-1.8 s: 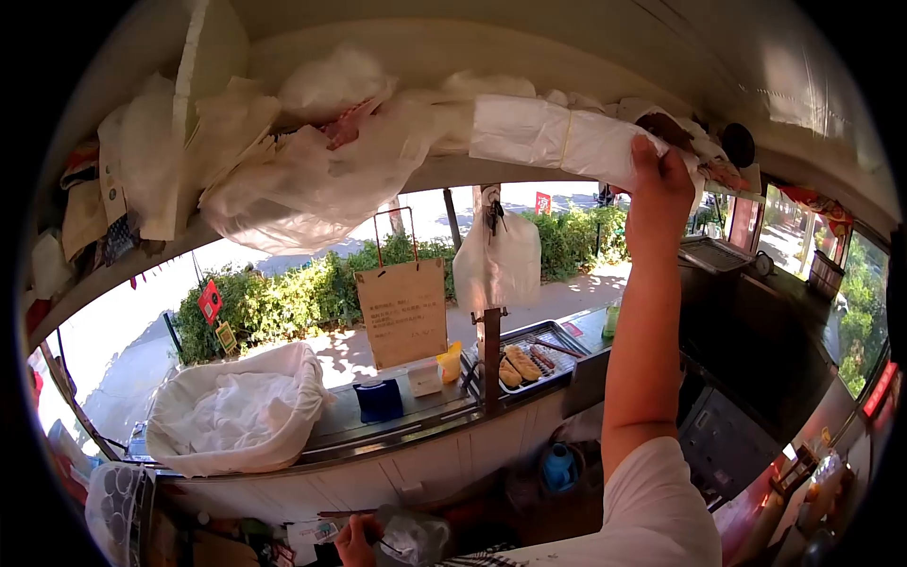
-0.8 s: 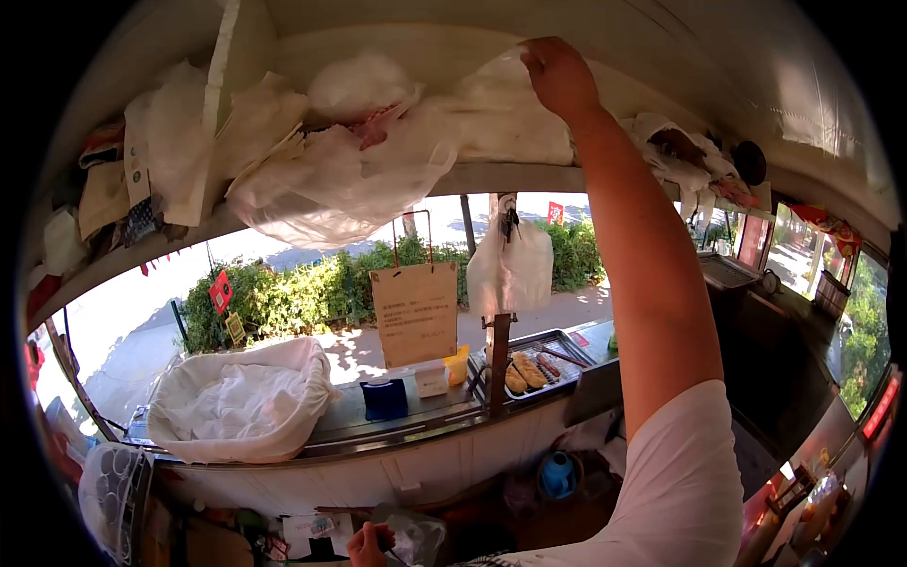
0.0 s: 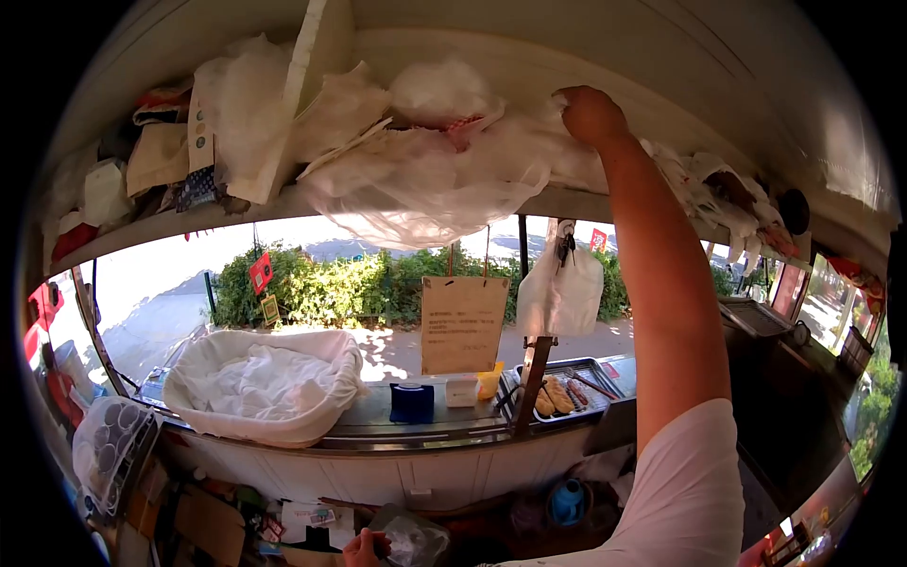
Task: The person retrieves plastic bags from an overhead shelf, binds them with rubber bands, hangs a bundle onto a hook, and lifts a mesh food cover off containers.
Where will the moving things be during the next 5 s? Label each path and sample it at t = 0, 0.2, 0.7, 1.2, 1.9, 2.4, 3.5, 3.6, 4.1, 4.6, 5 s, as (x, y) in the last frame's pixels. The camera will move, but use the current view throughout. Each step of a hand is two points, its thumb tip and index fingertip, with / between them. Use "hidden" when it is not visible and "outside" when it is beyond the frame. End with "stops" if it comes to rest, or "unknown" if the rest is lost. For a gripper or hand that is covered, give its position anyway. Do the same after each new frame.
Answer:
thick bundle of white plastic bags: hidden hidden hidden hidden hidden (564, 56) (352, 496) (353, 505) (351, 519) stops
slim bundle of white plastic bags: hidden hidden hidden hidden hidden hidden hidden hidden hidden (524, 77) (665, 278)
large translucent plastic bag: (422, 184) (422, 184) (418, 185) (418, 183) (423, 179) (423, 183) (412, 184) (413, 185) (423, 183) (436, 158) (435, 184)
yellow rubber band: hidden hidden hidden hidden hidden (576, 53) (358, 510) (357, 517) (356, 527) stops
left hand: (366, 530)/(380, 535) (355, 533)/(371, 537) (357, 528)/(374, 538) (352, 527)/(368, 535) (349, 527)/(366, 534) (345, 511)/(364, 518) (333, 488)/(335, 477) (331, 496)/(334, 486) (333, 507)/(336, 499) (336, 509)/(339, 501) (339, 503)/(343, 497)
right hand: (574, 110)/(559, 98) (556, 101)/(545, 94) (454, 161)/(456, 158) (479, 155)/(459, 134) (477, 118)/(471, 111) (660, 62)/(647, 52) (468, 123)/(469, 114) (449, 153)/(448, 147) (442, 159)/(437, 146) (547, 34)/(558, 32) (691, 261)/(679, 248)

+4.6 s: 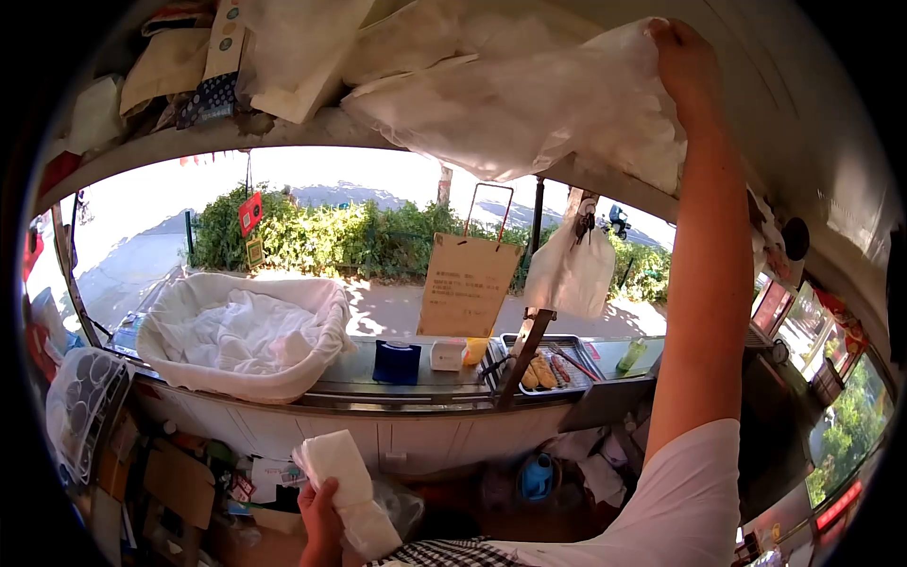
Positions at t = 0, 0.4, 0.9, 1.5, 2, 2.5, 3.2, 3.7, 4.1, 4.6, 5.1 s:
thick bundle of white plastic bags: (349, 495) (353, 492) (324, 512) (334, 535) (382, 514) (410, 499) (362, 504) (314, 528) (321, 543) (341, 497) (349, 520)
slim bundle of white plastic bags: (624, 57) (718, 280) (457, 500) (382, 492) stops
large translucent plastic bag: (489, 111) (480, 138) hidden hidden hidden hidden hidden hidden hidden hidden hidden
yellow rubber band: (354, 505) (358, 500) (329, 518) (340, 539) (386, 518) (412, 502) (360, 502) hidden hidden hidden hidden
left hand: (332, 483)/(335, 474) (335, 476)/(338, 468) (307, 498)/(307, 495) (319, 522)/(319, 520) (361, 502)/(364, 500) (416, 511)/(401, 504) (358, 509)/(354, 507) (292, 487)/(289, 487) (329, 506)/(328, 508) (298, 465)/(299, 468) (329, 495)/(325, 494)
right hand: (650, 24)/(653, 24) (725, 269)/(714, 253) (489, 469)/(483, 474) (445, 514)/(445, 516) (417, 506)/(412, 504) (424, 506)/(418, 500) (378, 518)/(373, 498) (324, 537)/(306, 506) (307, 539)/(290, 516) (349, 496)/(346, 480) (352, 508)/(338, 501)

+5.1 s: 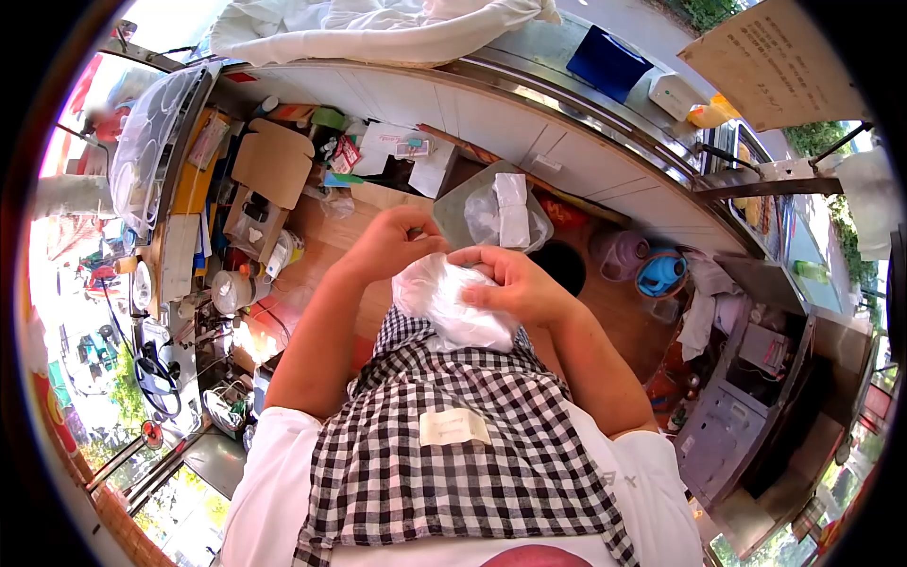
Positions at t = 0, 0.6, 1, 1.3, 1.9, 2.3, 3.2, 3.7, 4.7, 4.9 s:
thick bundle of white plastic bags: (453, 302) (382, 233) (392, 170) (395, 147) (430, 98) (420, 149) (440, 151) (496, 159) (525, 194) (519, 201)
left hand: (440, 245)/(435, 240) (380, 192)/(370, 210) (348, 177)/(366, 179) (337, 158)/(334, 167) (336, 155)/(335, 163) (337, 133)/(342, 132) (426, 145)/(441, 147) (471, 185)/(488, 161) (509, 175)/(528, 202) (506, 191)/(516, 206)
right hand: (467, 298)/(450, 265) (386, 208)/(380, 176) (411, 138)/(423, 113) (440, 120)/(449, 92) (456, 103)/(467, 91) (449, 142)/(457, 133) (456, 170)/(475, 144) (502, 205)/(511, 181) (508, 239)/(550, 202) (525, 243)/(552, 203)

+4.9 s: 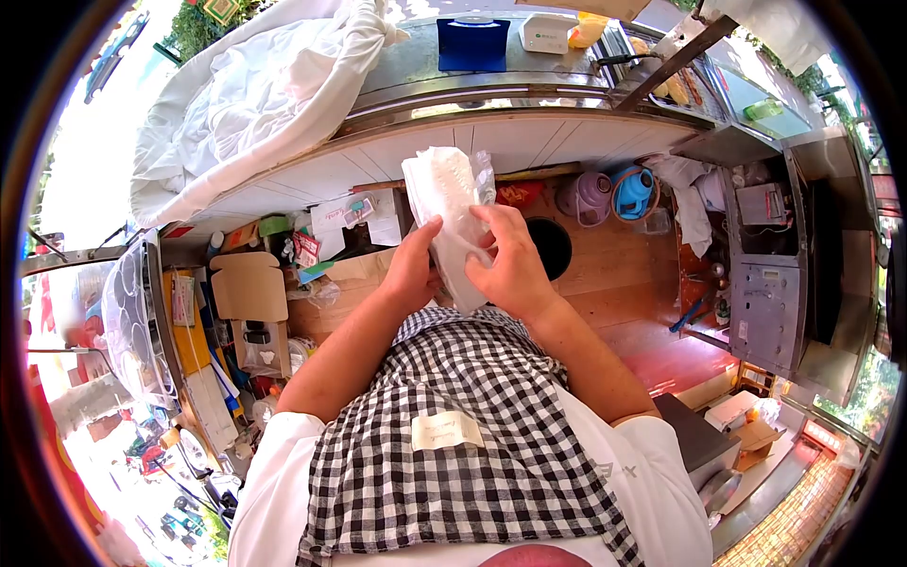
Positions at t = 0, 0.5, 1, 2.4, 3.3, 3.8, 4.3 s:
thick bundle of white plastic bags: (451, 223) (454, 226) (470, 230) (507, 224) (469, 254) (484, 254) (430, 256)
thin dark metal tool: hidden hidden hidden hidden (451, 318) (431, 312) (411, 307)
left hand: (436, 221)/(455, 225) (449, 240)/(452, 232) (452, 246)/(456, 235) (471, 224)/(471, 222) (456, 241)/(452, 248) (453, 248)/(451, 260) (424, 244)/(421, 252)
right hand: (473, 257)/(476, 210) (493, 232)/(499, 211) (479, 239)/(476, 222) (523, 233)/(518, 213) (509, 252)/(512, 231) (473, 272)/(482, 254) (450, 253)/(453, 250)

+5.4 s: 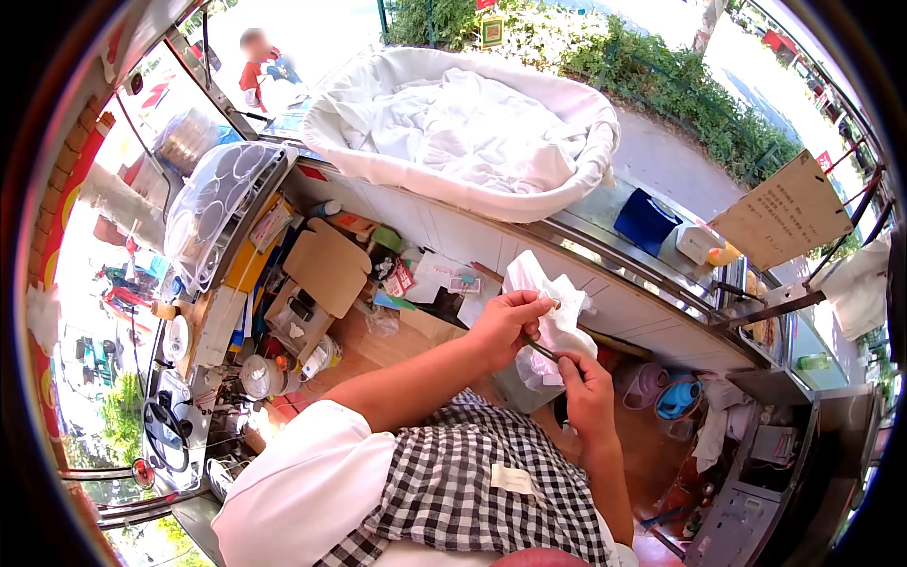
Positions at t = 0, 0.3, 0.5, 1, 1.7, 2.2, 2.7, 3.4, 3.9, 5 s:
thick bundle of white plastic bags: (551, 308) (542, 311) (548, 324) (554, 331) (568, 347) (554, 365) (552, 369) (486, 323) (471, 326) (489, 328)
thin dark metal tool: (544, 350) (566, 347) (574, 335) (584, 340) (592, 362) (587, 360) (562, 370) (503, 330) (492, 319) (501, 326)
left hand: (547, 299)/(547, 304) (557, 312)/(554, 318) (558, 318)/(559, 324) (555, 327)/(558, 331) (561, 345)/(562, 348) (559, 357)/(558, 361) (543, 369)/(543, 368) (491, 333)/(488, 334) (481, 319)/(480, 321) (492, 324)/(490, 326)
right hand: (564, 361)/(558, 354) (577, 356)/(573, 355) (583, 351)/(578, 347) (585, 353)/(579, 350) (583, 365)/(587, 355) (570, 368)/(575, 361) (555, 378)/(558, 375) (495, 337)/(504, 341) (493, 328)/(498, 329) (496, 331)/(504, 331)

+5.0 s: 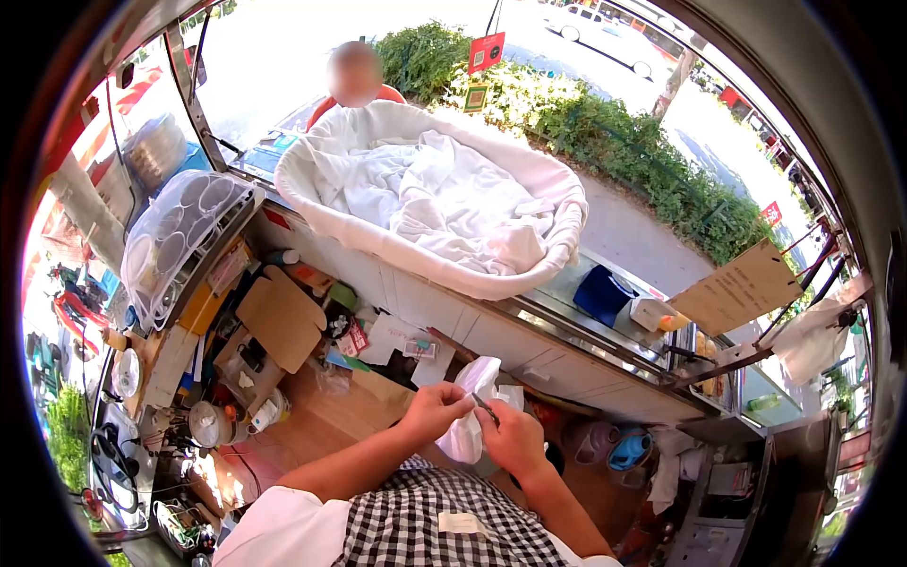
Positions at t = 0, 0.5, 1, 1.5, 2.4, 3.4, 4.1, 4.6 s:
thick bundle of white plastic bags: (469, 407) (442, 390) (398, 373) (387, 379) (386, 385) (375, 353) (385, 376) (374, 384)
thin dark metal tool: (483, 407) (460, 387) (416, 376) (410, 383) (406, 402) (371, 353) (380, 377) (387, 393)
left hand: (469, 403)/(466, 403) (450, 389)/(448, 391) (401, 369)/(406, 373) (392, 383)/(398, 384) (391, 387)/(392, 389) (363, 339)/(366, 343) (367, 370)/(378, 366) (372, 385)/(374, 379)
right hand: (480, 412)/(485, 411) (459, 394)/(461, 391) (405, 375)/(412, 373) (398, 386)/(408, 387) (400, 407)/(411, 408) (374, 362)/(379, 376) (384, 373)/(391, 385) (368, 390)/(384, 395)

